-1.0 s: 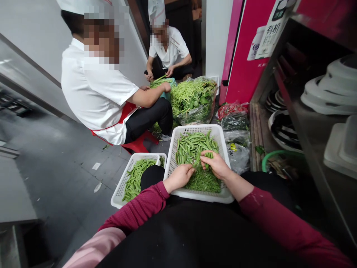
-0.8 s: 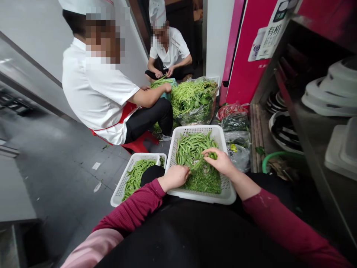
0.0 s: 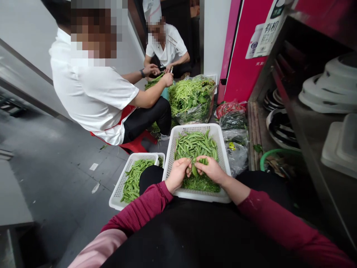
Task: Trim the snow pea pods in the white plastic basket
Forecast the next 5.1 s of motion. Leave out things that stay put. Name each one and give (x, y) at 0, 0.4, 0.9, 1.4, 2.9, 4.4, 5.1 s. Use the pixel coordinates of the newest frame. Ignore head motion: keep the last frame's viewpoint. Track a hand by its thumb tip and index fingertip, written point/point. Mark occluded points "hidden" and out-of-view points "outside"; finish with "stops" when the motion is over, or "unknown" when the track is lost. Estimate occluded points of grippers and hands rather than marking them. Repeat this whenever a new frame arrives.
handful of snow pea pods: (202, 163) (225, 146) (217, 153) (214, 154) (209, 155) (214, 155) (206, 165)
left hand: (190, 160)/(191, 170) (184, 180)/(187, 174) (192, 167)/(186, 171) (189, 165)/(190, 164) (192, 171)/(194, 162) (186, 170)/(183, 171) (198, 171)/(198, 172)
right hand: (194, 163)/(195, 163) (227, 137)/(226, 137) (214, 142)/(215, 145) (206, 153)/(205, 151) (200, 157)/(200, 155) (208, 149)/(208, 147) (199, 157)/(200, 158)

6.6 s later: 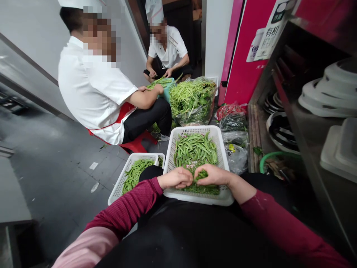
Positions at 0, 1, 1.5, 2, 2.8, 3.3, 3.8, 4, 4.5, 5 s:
handful of snow pea pods: (202, 175) (205, 168) (199, 163) (199, 166) (207, 157) (200, 165) (219, 152) (212, 158) (200, 163) (204, 166)
left hand: (194, 181)/(188, 185) (184, 169)/(182, 166) (193, 164)/(192, 167) (193, 167)/(192, 167) (193, 176)/(199, 175) (193, 167)/(193, 169) (183, 173)/(186, 172) (186, 170)/(185, 170) (194, 160)/(190, 161) (195, 169)/(194, 173)
right hand: (198, 186)/(195, 181) (197, 161)/(198, 161) (195, 166)/(193, 160) (194, 168)/(194, 165) (200, 159)/(202, 157) (195, 169)/(193, 167) (218, 143)/(219, 141) (207, 150)/(209, 149) (193, 167)/(194, 163) (198, 159)/(198, 158)

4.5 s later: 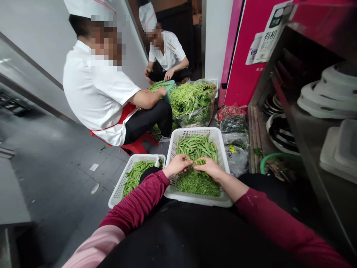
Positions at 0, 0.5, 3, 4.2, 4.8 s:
left hand: (195, 161)/(191, 162) (196, 170)/(195, 173) (197, 192)/(200, 186) (183, 192)/(183, 193) (195, 179)/(195, 178)
right hand: (193, 167)/(195, 163) (199, 160)/(199, 159) (194, 151)/(192, 151) (202, 167)/(199, 167) (200, 179)/(198, 177)

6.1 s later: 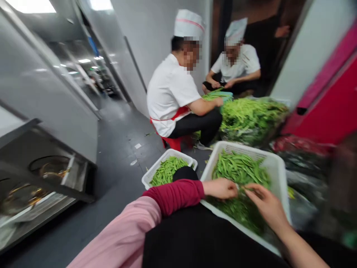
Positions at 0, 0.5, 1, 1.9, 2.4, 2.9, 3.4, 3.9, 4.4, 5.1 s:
small bunch of snow pea pods: hidden (240, 188) (258, 180) (243, 188) (248, 191) (243, 195) (284, 183) (250, 188) (247, 187) (263, 185)
left hand: (234, 195)/(237, 199) (232, 189)/(233, 194) (222, 182)/(224, 184) (239, 187)/(234, 192) (222, 173)/(224, 173) (237, 193)/(232, 193) (221, 185)/(225, 184) (229, 185)/(232, 185) (237, 182)/(239, 184) (227, 186)/(231, 184)
right hand: (245, 191)/(244, 188) (241, 190)/(241, 190) (256, 178)/(256, 176) (241, 183)/(243, 190) (246, 187)/(252, 192) (240, 195)/(241, 199) (283, 174)/(280, 175) (245, 180)/(243, 184) (241, 186)/(240, 186) (253, 181)/(251, 182)

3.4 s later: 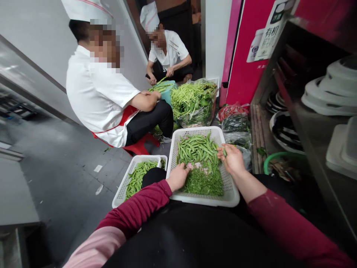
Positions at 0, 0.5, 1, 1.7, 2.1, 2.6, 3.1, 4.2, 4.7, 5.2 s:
small bunch of snow pea pods: (224, 152) (206, 168) (202, 169) (211, 162) (198, 169) (229, 153) (210, 160) (204, 164) stops
left hand: (186, 175)/(190, 172) (191, 173)/(194, 171) (193, 169)/(196, 169) (190, 175)/(193, 170) (194, 174)/(192, 177) (184, 178)/(186, 176) (186, 170)/(187, 167) (192, 167)/(193, 168) (196, 167)/(193, 171) (197, 172)/(193, 174)
right hand: (222, 146)/(221, 147) (200, 163)/(200, 166) (197, 170)/(197, 171) (204, 162)/(204, 163) (199, 171)/(198, 168) (224, 146)/(226, 148) (204, 163)/(203, 161) (201, 165)/(200, 164) (200, 167)/(199, 167) (200, 163)/(200, 160)

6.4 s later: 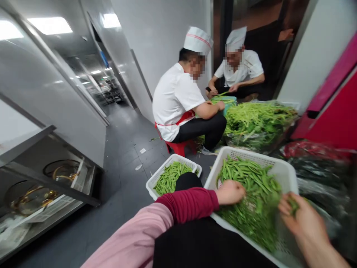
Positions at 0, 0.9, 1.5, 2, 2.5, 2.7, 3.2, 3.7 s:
small bunch of snow pea pods: (293, 206) (252, 193) (252, 194) (260, 192) (266, 206) (263, 205) (280, 196) (255, 194)
left hand: (241, 190)/(242, 194) (239, 184)/(241, 190) (245, 186)/(242, 191) (236, 192)/(239, 196) (242, 197)/(237, 197) (249, 192)/(246, 196) (230, 194)/(228, 191) (242, 189)/(244, 191)
right hand: (282, 189)/(287, 196) (247, 192)/(243, 192) (247, 194)/(244, 196) (250, 188)/(246, 186) (261, 188)/(256, 199) (250, 197)/(251, 201) (277, 184)/(280, 184) (245, 192)/(242, 189)

